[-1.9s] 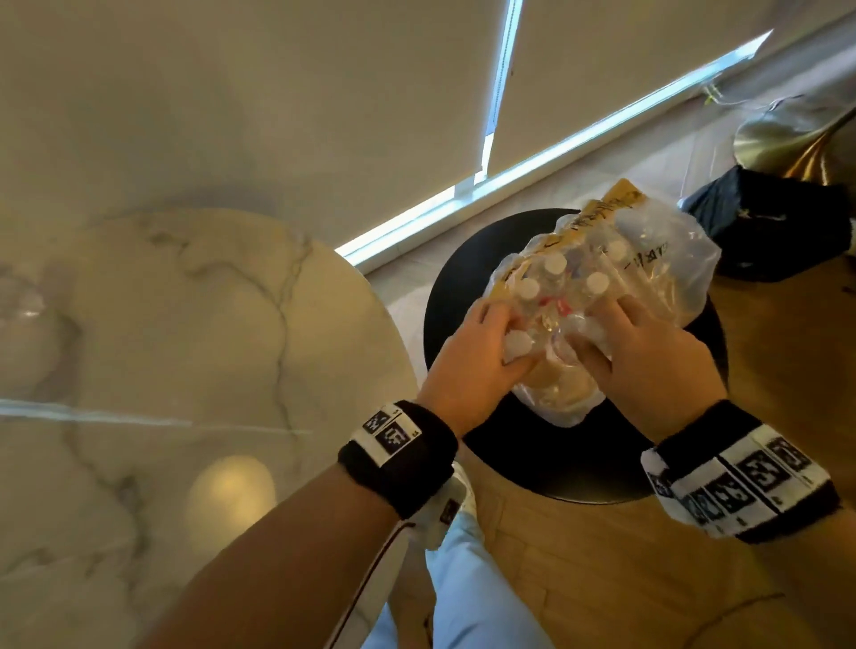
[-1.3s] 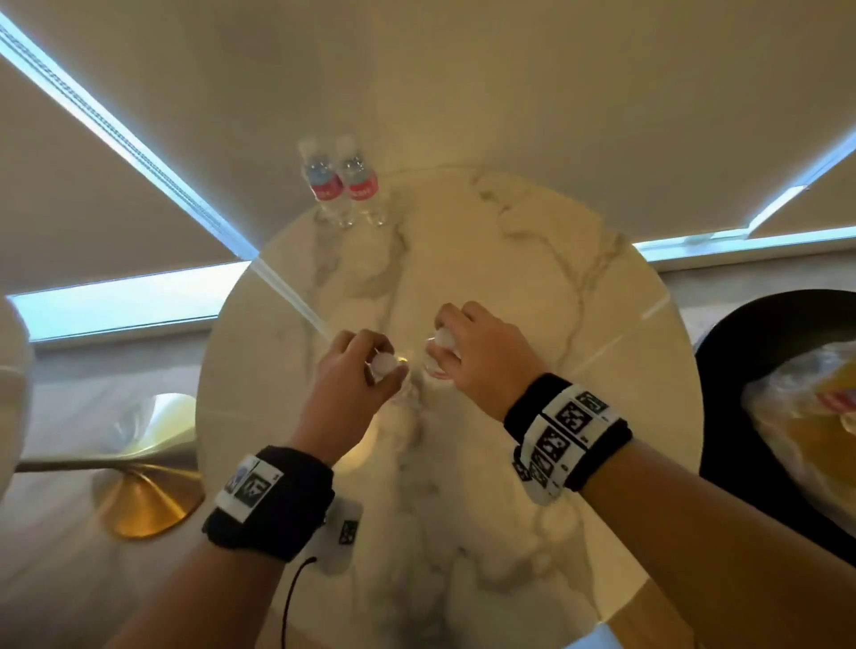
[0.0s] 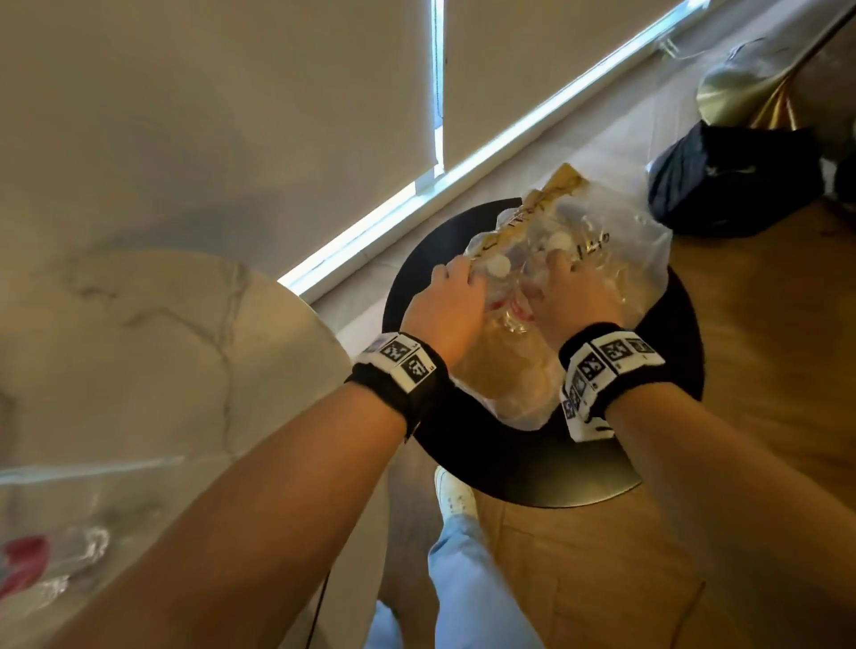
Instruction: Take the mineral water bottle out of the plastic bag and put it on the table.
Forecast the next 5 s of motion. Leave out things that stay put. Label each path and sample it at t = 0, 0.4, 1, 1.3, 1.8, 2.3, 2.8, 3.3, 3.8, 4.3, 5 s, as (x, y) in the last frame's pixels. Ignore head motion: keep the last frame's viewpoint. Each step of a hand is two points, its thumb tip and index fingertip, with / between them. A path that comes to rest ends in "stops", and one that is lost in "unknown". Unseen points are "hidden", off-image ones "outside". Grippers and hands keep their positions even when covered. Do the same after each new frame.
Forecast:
small water bottle with red label: (471, 294) (489, 317) (247, 526) outside outside outside stops
small water bottle with red label: (532, 297) (522, 307) (307, 480) (86, 618) (34, 616) (63, 603) stops
small water bottle with red label: (498, 280) (498, 280) (498, 280) (498, 280) (498, 280) (498, 280) (498, 280) (506, 308) (476, 331) (447, 361) (125, 639)
small water bottle with red label: (554, 254) (554, 254) (554, 254) (554, 254) (554, 254) (554, 254) (554, 254) (548, 279) (536, 342) (508, 343) (195, 556)
left hand: (482, 309)/(476, 277) (499, 318)/(488, 283) (240, 547)/(210, 546) outside outside (325, 435)/(317, 414) (514, 281)/(490, 259) (511, 303)/(501, 271) (496, 338)/(489, 308) (451, 373)/(443, 336) outside/(65, 643)
right hand: (528, 282)/(553, 258) (521, 305)/(537, 277) (276, 485)/(294, 453) outside/(34, 618) outside (469, 333)/(474, 348) (529, 267)/(534, 280) (519, 275)/(539, 294) (512, 324)/(527, 330) (480, 365)/(490, 337) (126, 640)/(131, 564)

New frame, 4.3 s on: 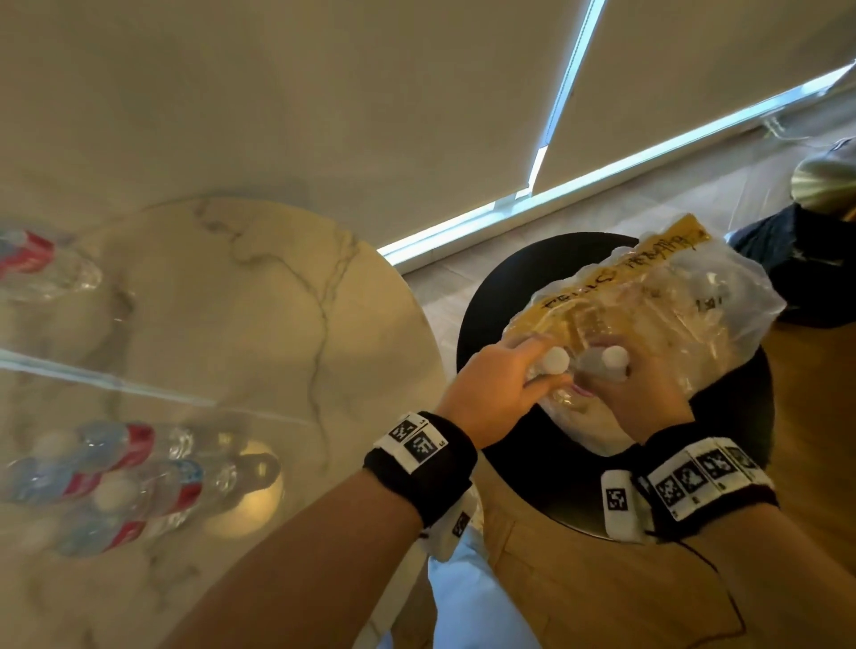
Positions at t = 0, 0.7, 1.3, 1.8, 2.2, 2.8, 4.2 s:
small water bottle with red label: (548, 365) (209, 547) (177, 547) stops
small water bottle with red label: (599, 365) (315, 471) (242, 497) stops
small water bottle with red label: hidden hidden hidden (650, 309) (642, 308) (634, 307) (641, 333)
small water bottle with red label: hidden (631, 340) (631, 340) (631, 340) (643, 338) (641, 355) (673, 379)
clear and yellow plastic bag: (645, 324) (645, 324) (645, 324) (645, 324) (645, 324) (624, 330) (622, 351)
left hand: (567, 374)/(560, 340) (216, 560)/(205, 515) (126, 610)/(95, 554) (535, 444)/(531, 408) (648, 306)/(642, 320) (645, 297)/(639, 305) (684, 347)/(658, 289)
right hand: (577, 378)/(590, 354) (256, 529)/(266, 465) (167, 579)/(213, 465) (582, 365)/(574, 387) (638, 345)/(651, 336) (624, 359)/(637, 334) (678, 370)/(698, 353)

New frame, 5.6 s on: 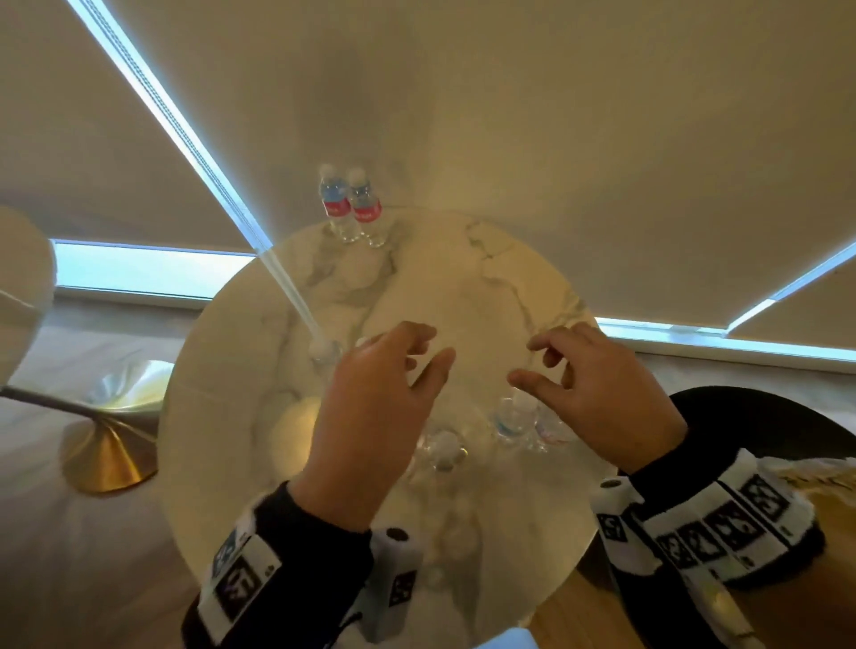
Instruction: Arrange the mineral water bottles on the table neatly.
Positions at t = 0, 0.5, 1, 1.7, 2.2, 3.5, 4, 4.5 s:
small water bottle with red label: (329, 356) (329, 356) (367, 303) (393, 211) (393, 199) stops
small water bottle with red label: (373, 365) (373, 365) (398, 317) (423, 211) (393, 209) stops
small water bottle with red label: (349, 416) (349, 416) (349, 416) (349, 416) (349, 416) (327, 220) stops
small water bottle with red label: (394, 412) (394, 412) (394, 412) (394, 412) (394, 412) (356, 220) stops
left hand: (455, 351)/(442, 331) (321, 358)/(326, 331) (360, 285)/(367, 270) (392, 188)/(401, 175) (369, 231)/(376, 220) (320, 203)/(329, 188) (315, 206)/(318, 175) (379, 458)/(400, 421)
right hand: (512, 375)/(526, 351) (343, 357)/(350, 333) (381, 288)/(387, 278) (414, 184)/(416, 177) (389, 213)/(396, 196) (347, 200)/(343, 191) (346, 214)/(348, 189) (396, 433)/(408, 406)

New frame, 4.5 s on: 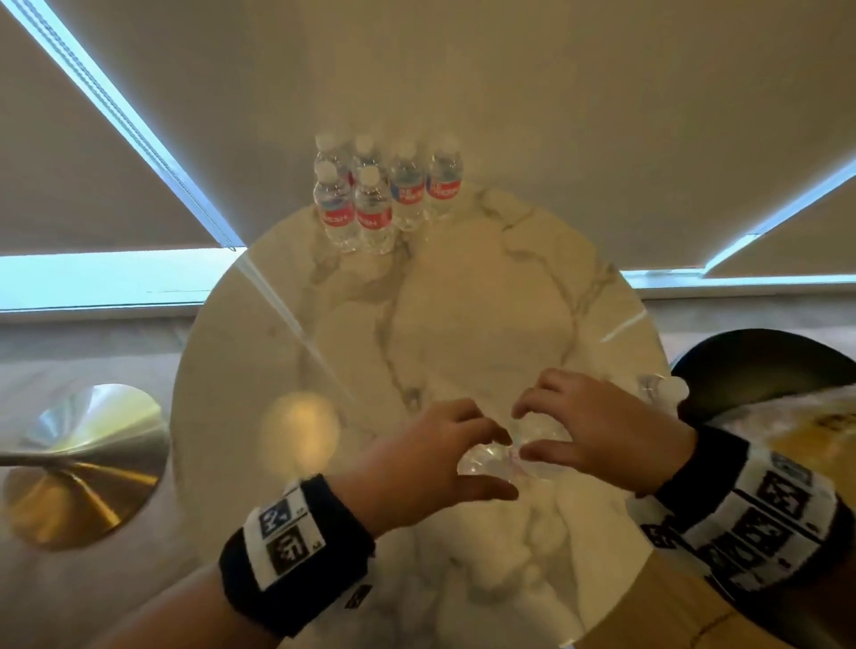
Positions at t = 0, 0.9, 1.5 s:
small water bottle with red label: (487, 466) (414, 208) (421, 187)
small water bottle with red label: (542, 444) (449, 205) (459, 183)
left hand: (516, 492)/(512, 440) (423, 195)/(422, 178) (482, 247)/(478, 222)
right hand: (517, 456)/(511, 418) (454, 187)/(446, 173) (513, 237)/(509, 215)

